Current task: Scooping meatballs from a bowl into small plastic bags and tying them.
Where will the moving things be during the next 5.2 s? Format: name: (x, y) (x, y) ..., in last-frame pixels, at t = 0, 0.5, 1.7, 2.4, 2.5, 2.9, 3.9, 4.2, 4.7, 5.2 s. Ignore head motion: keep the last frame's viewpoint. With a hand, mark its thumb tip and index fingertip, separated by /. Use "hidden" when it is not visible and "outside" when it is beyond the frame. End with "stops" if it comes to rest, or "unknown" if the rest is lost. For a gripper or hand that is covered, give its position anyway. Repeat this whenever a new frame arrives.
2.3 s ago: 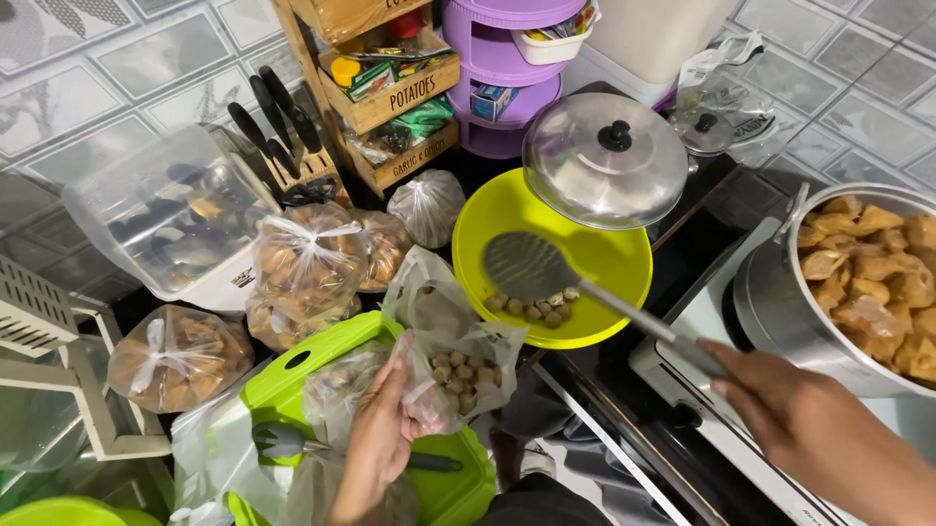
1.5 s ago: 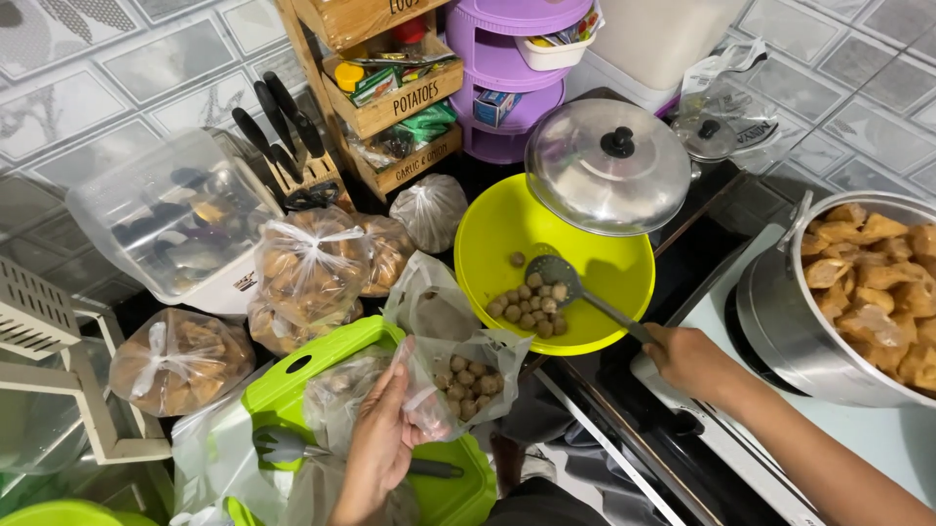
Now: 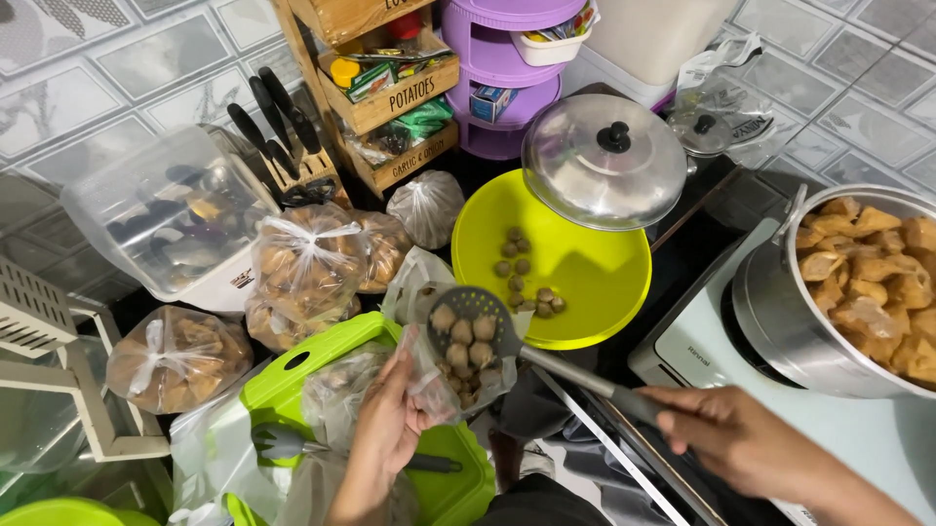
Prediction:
gray slotted spoon: (563, 370) (575, 310) (569, 318) (577, 317) (583, 313) (568, 354) (608, 306) (574, 328) (565, 310) (586, 335)
right hand: (660, 425)/(628, 396) (662, 414)/(650, 353) (607, 340)/(598, 333) (635, 352)/(618, 341) (643, 349)/(624, 338) (666, 417)/(636, 384) (652, 350)/(646, 337) (622, 347)/(608, 339) (609, 329)/(597, 321) (686, 370)/(653, 354)

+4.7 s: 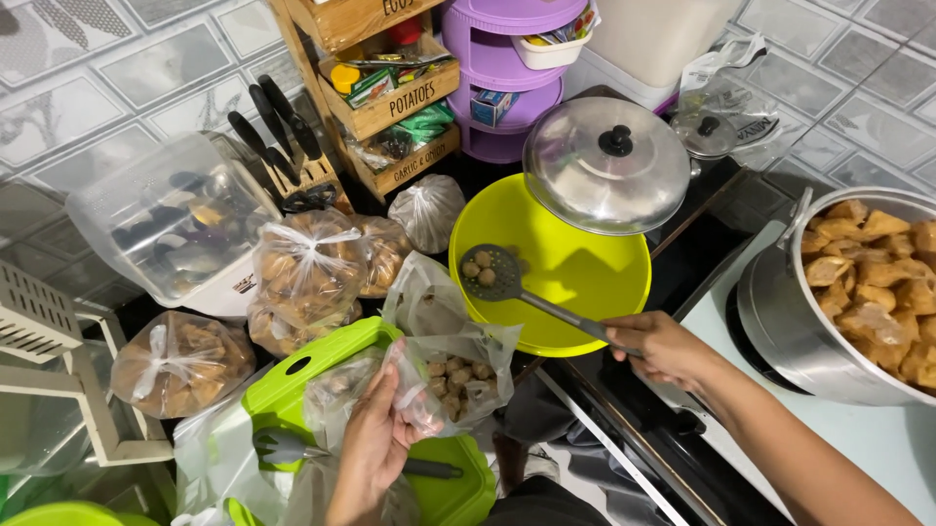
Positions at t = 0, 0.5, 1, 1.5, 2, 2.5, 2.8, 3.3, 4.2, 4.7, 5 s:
gray slotted spoon: (565, 316) (585, 342) (612, 302) (586, 284) (557, 333) (585, 320) (610, 289) (569, 315) (612, 270) (582, 331) (569, 332)
right hand: (609, 335)/(597, 327) (686, 379)/(653, 362) (674, 340)/(662, 332) (617, 341)/(612, 318) (598, 353)/(590, 349) (652, 355)/(630, 345) (659, 328)/(652, 319) (612, 357)/(602, 342) (670, 350)/(644, 301) (635, 353)/(615, 347) (625, 354)/(610, 344)

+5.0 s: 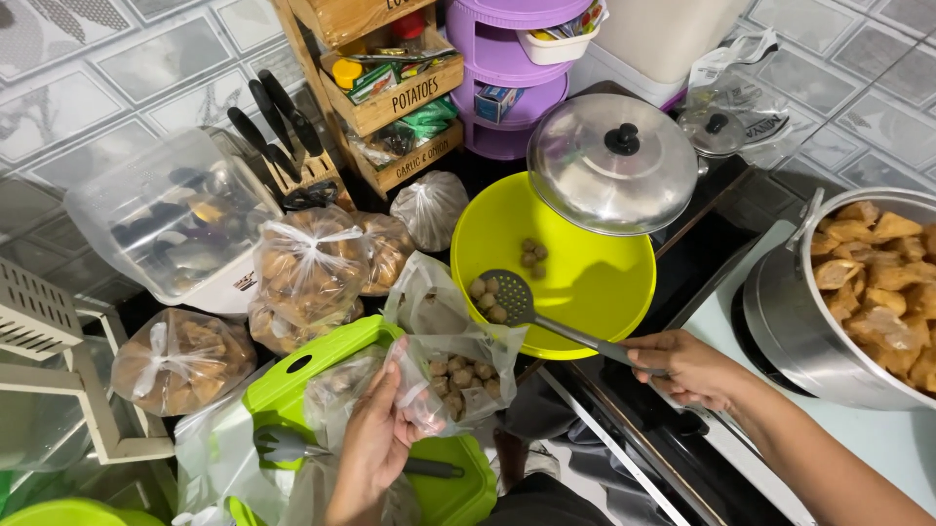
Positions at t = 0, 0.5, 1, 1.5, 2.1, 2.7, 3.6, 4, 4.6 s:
gray slotted spoon: (573, 335) (592, 319) (598, 318) (598, 319) (609, 322) (619, 309) (600, 311) (597, 265) (578, 326)
right hand: (631, 358)/(615, 347) (644, 350)/(629, 337) (651, 351)/(637, 339) (652, 349)/(639, 337) (660, 350)/(646, 337) (685, 346)/(663, 333) (673, 391)/(657, 345) (640, 338)/(628, 293) (620, 352)/(610, 340)

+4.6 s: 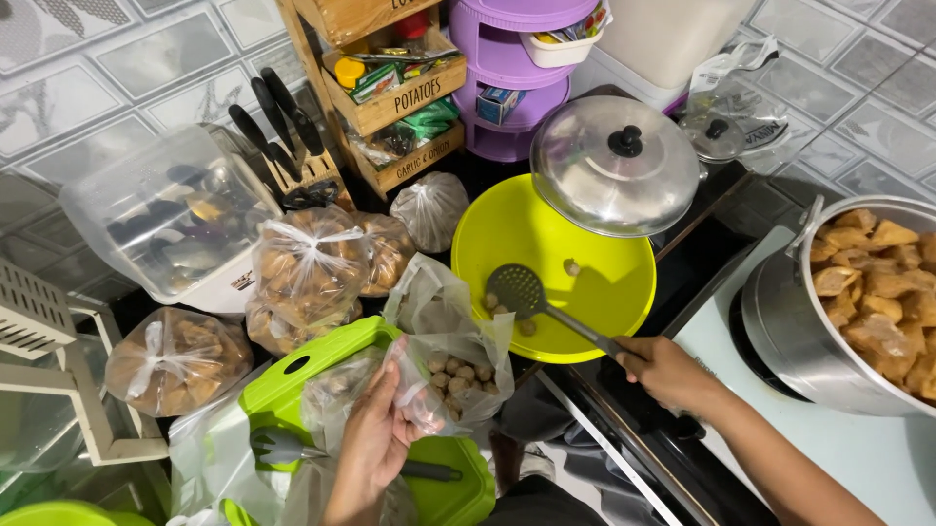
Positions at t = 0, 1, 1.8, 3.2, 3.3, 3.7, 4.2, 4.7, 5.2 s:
gray slotted spoon: (579, 329) (570, 338) (622, 290) (595, 321) (594, 322) (605, 309) (601, 298) (581, 287) (585, 301)
clear plastic bag of meatballs: (456, 378) (455, 380) (456, 380) (478, 386) (492, 388) (465, 393) (383, 434) outside outside
left hand: (392, 368)/(403, 341) (393, 370)/(405, 345) (394, 371)/(405, 344) (431, 376)/(444, 343) (443, 371)/(452, 338) (405, 380)/(424, 335) (306, 435)/(333, 379) outside outside
right hand: (621, 355)/(610, 342) (675, 430)/(653, 371) (658, 353)/(658, 320) (653, 372)/(637, 357) (648, 370)/(633, 356) (663, 367)/(646, 349) (665, 353)/(645, 337) (627, 336)/(626, 336) (611, 341)/(601, 335)

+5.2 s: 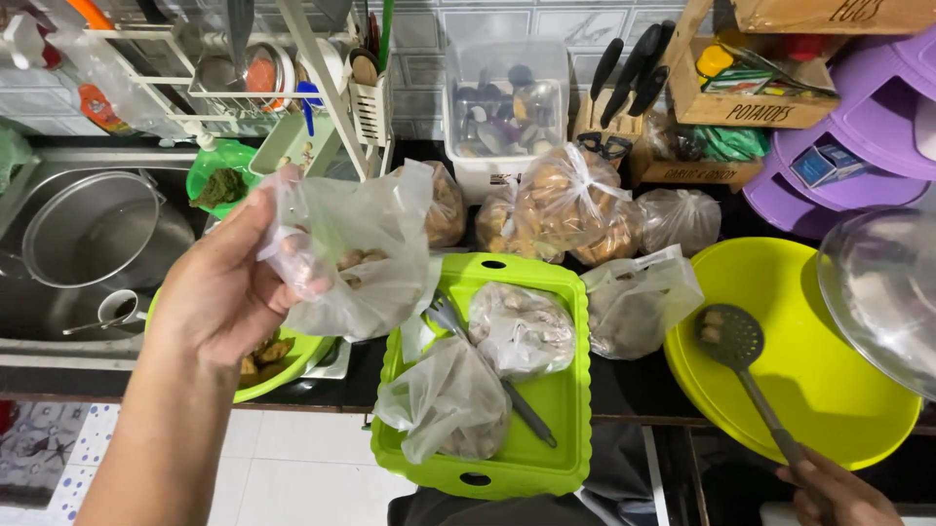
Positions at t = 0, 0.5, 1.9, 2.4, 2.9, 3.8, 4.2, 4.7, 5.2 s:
clear plastic bag of meatballs: (355, 260) (377, 273) (365, 283) (327, 313) (299, 334) (401, 155) (429, 130) (419, 144) (417, 126)
tied bag of fried tofu: (437, 205) (437, 205) (437, 205) (437, 205) (417, 202) (423, 228) (430, 228) (426, 222) (424, 212)
left hand: (264, 198)/(297, 177) (294, 232)/(336, 215) (412, 336)/(354, 247) unknown
right hand: (803, 456)/(788, 443) (759, 397)/(771, 360) (309, 301)/(290, 248) (381, 204)/(374, 194) (415, 209)/(416, 192) (426, 237)/(432, 215) (431, 226)/(431, 221) (433, 223)/(425, 213) (436, 224)/(420, 201)

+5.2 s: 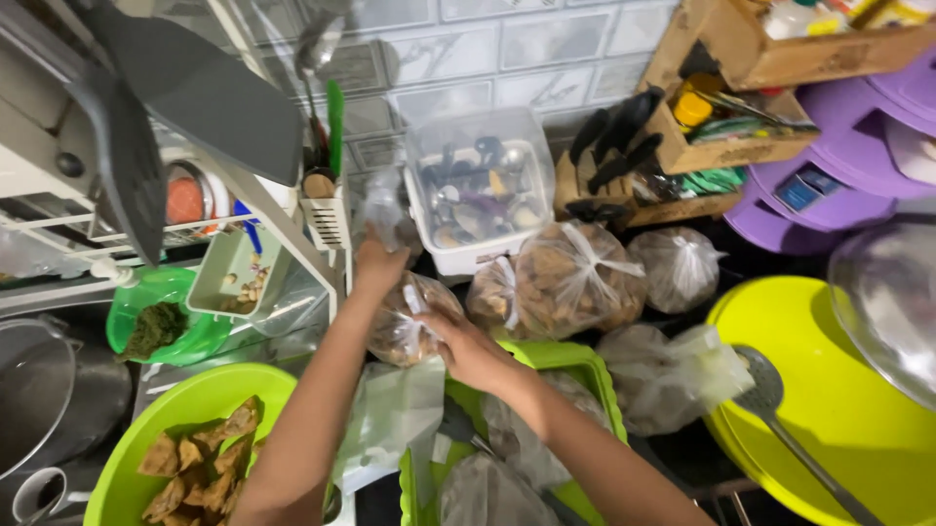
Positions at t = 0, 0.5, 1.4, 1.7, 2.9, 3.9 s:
clear plastic bag of meatballs: (665, 378) (665, 378) (667, 403) (685, 404) (664, 421) (658, 414)
left hand: (408, 247)/(388, 247) (446, 348)/(449, 318) (704, 377)/(705, 368) (724, 341)/(729, 341) (729, 412)/(726, 392) (717, 381)/(709, 375)
right hand: (437, 346)/(413, 324) (659, 443)/(647, 426) (754, 453)/(754, 447) (813, 452)/(805, 444) (743, 382)/(723, 367) (713, 387)/(693, 391)

